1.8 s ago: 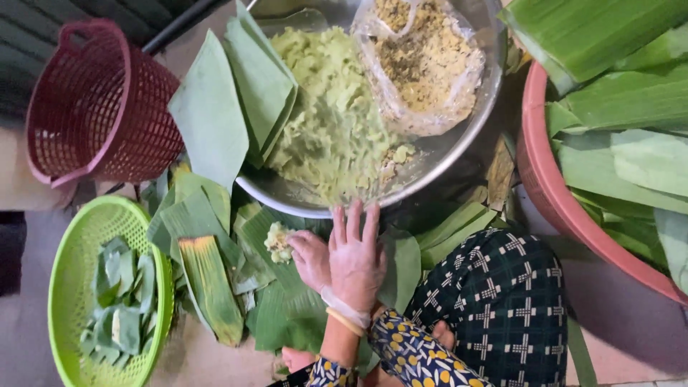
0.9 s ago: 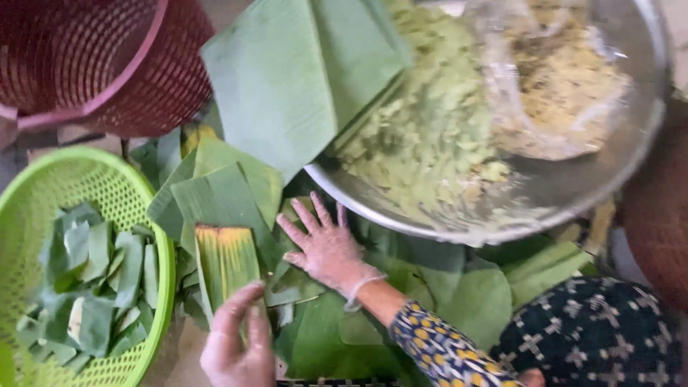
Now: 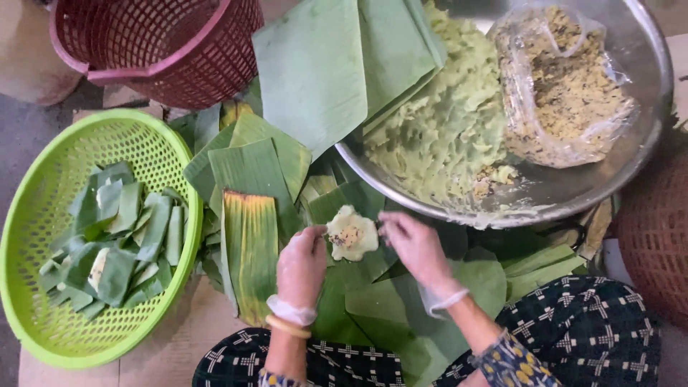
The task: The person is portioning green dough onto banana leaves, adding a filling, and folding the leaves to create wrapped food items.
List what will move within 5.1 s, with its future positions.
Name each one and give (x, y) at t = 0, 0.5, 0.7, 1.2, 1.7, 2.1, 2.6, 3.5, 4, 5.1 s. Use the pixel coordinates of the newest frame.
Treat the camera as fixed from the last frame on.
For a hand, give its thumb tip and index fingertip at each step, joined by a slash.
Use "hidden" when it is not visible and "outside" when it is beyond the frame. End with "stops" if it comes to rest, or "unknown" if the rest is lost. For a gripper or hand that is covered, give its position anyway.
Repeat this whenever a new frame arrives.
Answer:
banana leaf wrapper with filled green dough: (350, 233) (349, 228) (350, 237) (345, 236) (340, 236) (335, 236) (342, 228) (344, 226) (330, 229) (334, 230)
left hand: (323, 242)/(325, 230) (340, 237)/(333, 212) (343, 236)/(346, 220) (303, 226)/(290, 201) (299, 231)/(294, 212) (300, 229)/(292, 216) (339, 226)/(338, 232) (328, 248)/(311, 214) (322, 225)/(308, 219) (322, 233)/(321, 224)
right hand: (383, 227)/(376, 218) (367, 225)/(364, 209) (358, 225)/(353, 220) (303, 222)/(307, 185) (301, 224)/(304, 191) (333, 267)/(334, 215) (342, 251)/(342, 204) (342, 200)/(333, 176) (325, 226)/(319, 199) (340, 235)/(333, 206)

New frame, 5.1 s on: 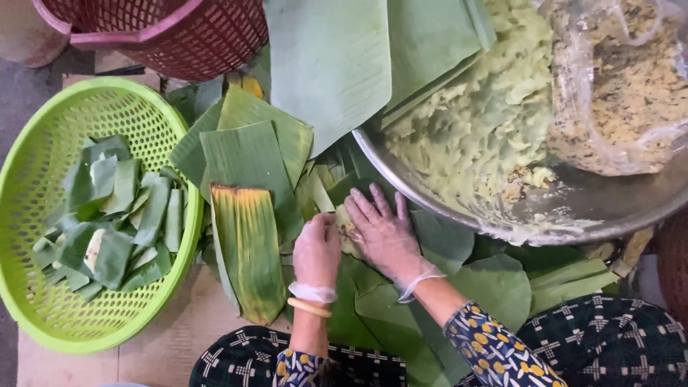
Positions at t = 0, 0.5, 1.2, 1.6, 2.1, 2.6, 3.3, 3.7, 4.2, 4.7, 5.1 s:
left hand: (333, 230)/(332, 220) (327, 231)/(329, 215) (333, 233)/(332, 220) (337, 235)/(332, 222) (339, 235)/(333, 221) (340, 239)/(333, 220) (343, 240)/(334, 224) (344, 241)/(335, 225) stops
right hand: (352, 233)/(346, 201) (340, 234)/(331, 201) (346, 242)/(345, 203) (345, 243)/(344, 203) (346, 243)/(341, 206) stops

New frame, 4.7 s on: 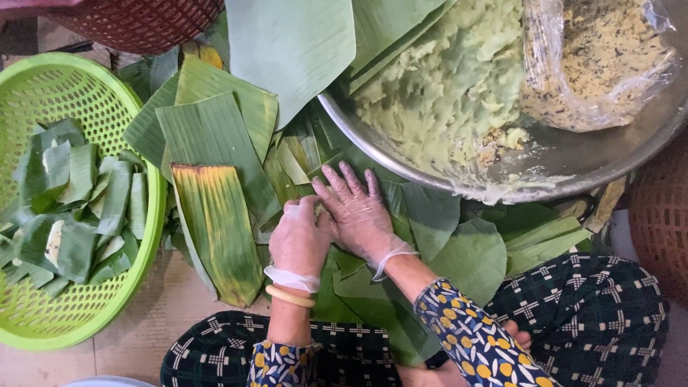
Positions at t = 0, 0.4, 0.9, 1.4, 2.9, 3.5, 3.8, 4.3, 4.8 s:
banana leaf wrapper with filled green dough: (323, 213) (323, 214) (324, 216) (323, 214) (348, 217) (343, 215) (346, 225) (335, 231) (336, 239)
left hand: (326, 218)/(317, 203) (327, 217)/(317, 204) (329, 220)/(316, 202) (328, 217)/(317, 201) (316, 216)/(312, 210) (315, 208)/(297, 181) (319, 214)/(301, 195) (314, 209)/(309, 205) (314, 224)/(313, 216)
right hand: (329, 215)/(313, 181) (331, 216)/(314, 182) (331, 217)/(314, 183) (330, 215)/(312, 181) (388, 213)/(380, 183) (368, 224)/(353, 187) (364, 207)/(346, 175) (335, 187)/(339, 196) (337, 216)/(316, 193)

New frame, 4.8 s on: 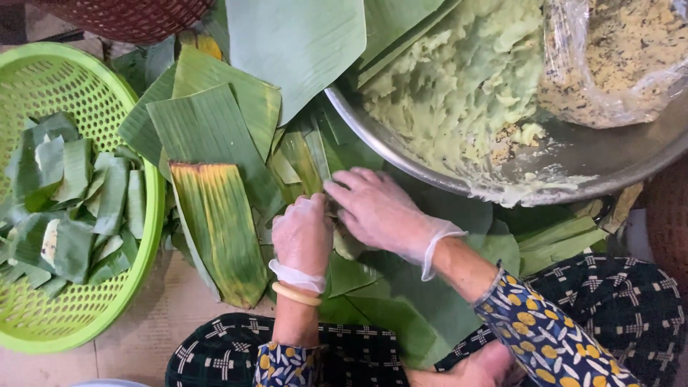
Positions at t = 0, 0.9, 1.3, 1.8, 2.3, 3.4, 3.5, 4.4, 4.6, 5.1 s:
banana leaf wrapper with filled green dough: (344, 233) (355, 235) (365, 228) (390, 225) (391, 211) (382, 204) (383, 207) (379, 209) (375, 206) (365, 208)
left hand: (321, 217)/(320, 209) (345, 282)/(342, 252) (347, 241)/(335, 233) (388, 223)/(394, 196) (382, 200)/(378, 172) (374, 204)/(369, 167) (373, 204)/(367, 170) (362, 223)/(364, 202) (364, 225)/(362, 206) (361, 228)/(361, 223)
right hand: (346, 210)/(324, 186) (322, 192)/(318, 155) (383, 258)/(373, 216) (395, 239)/(396, 229) (394, 265)/(395, 237) (402, 196)/(398, 186) (411, 200)/(406, 188) (403, 237)/(390, 213) (567, 307)/(619, 287) (432, 264)/(425, 245)

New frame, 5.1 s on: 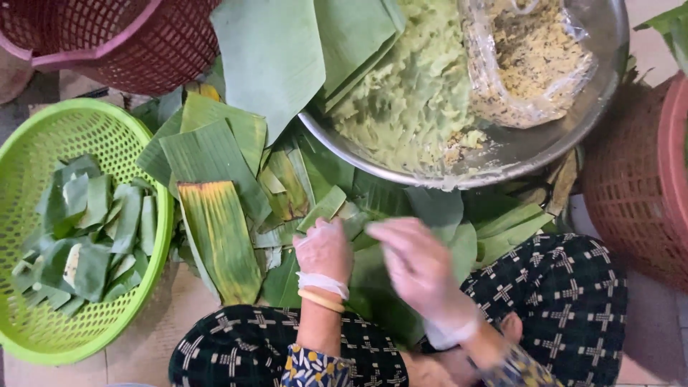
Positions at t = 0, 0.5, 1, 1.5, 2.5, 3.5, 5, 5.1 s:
banana leaf wrapper with filled green dough: (338, 218) (325, 231) (328, 228) (330, 224) (333, 214) (343, 211) (304, 212) (301, 217)
left hand: (336, 236)/(335, 232) (318, 270)/(306, 256) (319, 266)/(309, 269) (336, 272)/(316, 278) (317, 232)/(308, 240) (321, 213)/(315, 204) (284, 209)/(312, 175) (282, 230)/(296, 179)
right hand: (382, 248)/(371, 230) (316, 241)/(315, 201) (292, 232)/(282, 201) (295, 234)/(284, 204) (335, 234)/(319, 206) (340, 247)/(330, 201) (300, 223)/(295, 179) (299, 220)/(292, 179)

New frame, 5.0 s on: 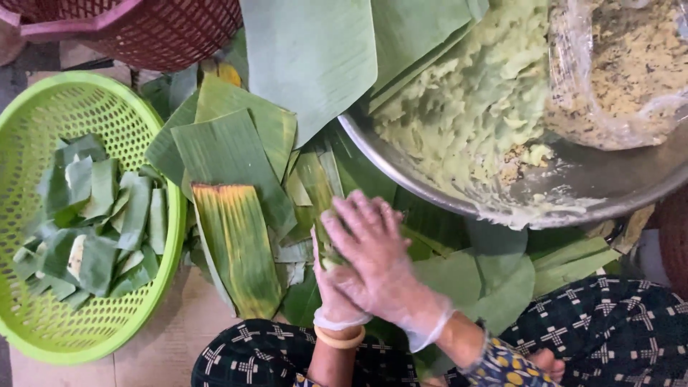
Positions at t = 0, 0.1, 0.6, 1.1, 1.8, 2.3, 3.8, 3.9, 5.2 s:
banana leaf wrapper with filled green dough: (335, 253) (332, 262) (330, 254) (338, 274) (347, 264) (363, 268) (389, 252) (388, 251) (381, 263)
left hand: (311, 245)/(346, 202) (310, 280)/(328, 212) (303, 267)/(337, 207) (321, 238)/(350, 201) (365, 267)/(319, 242) (331, 253)/(338, 221) (361, 275)/(359, 261) (358, 274)/(357, 260) (343, 301)/(345, 297)
right hand: (332, 271)/(326, 211) (330, 266)/(323, 209) (343, 245)/(330, 202) (318, 281)/(310, 233) (343, 252)/(335, 214) (373, 253)/(360, 215) (416, 235)/(411, 220) (416, 234)/(412, 219) (381, 230)/(374, 232)

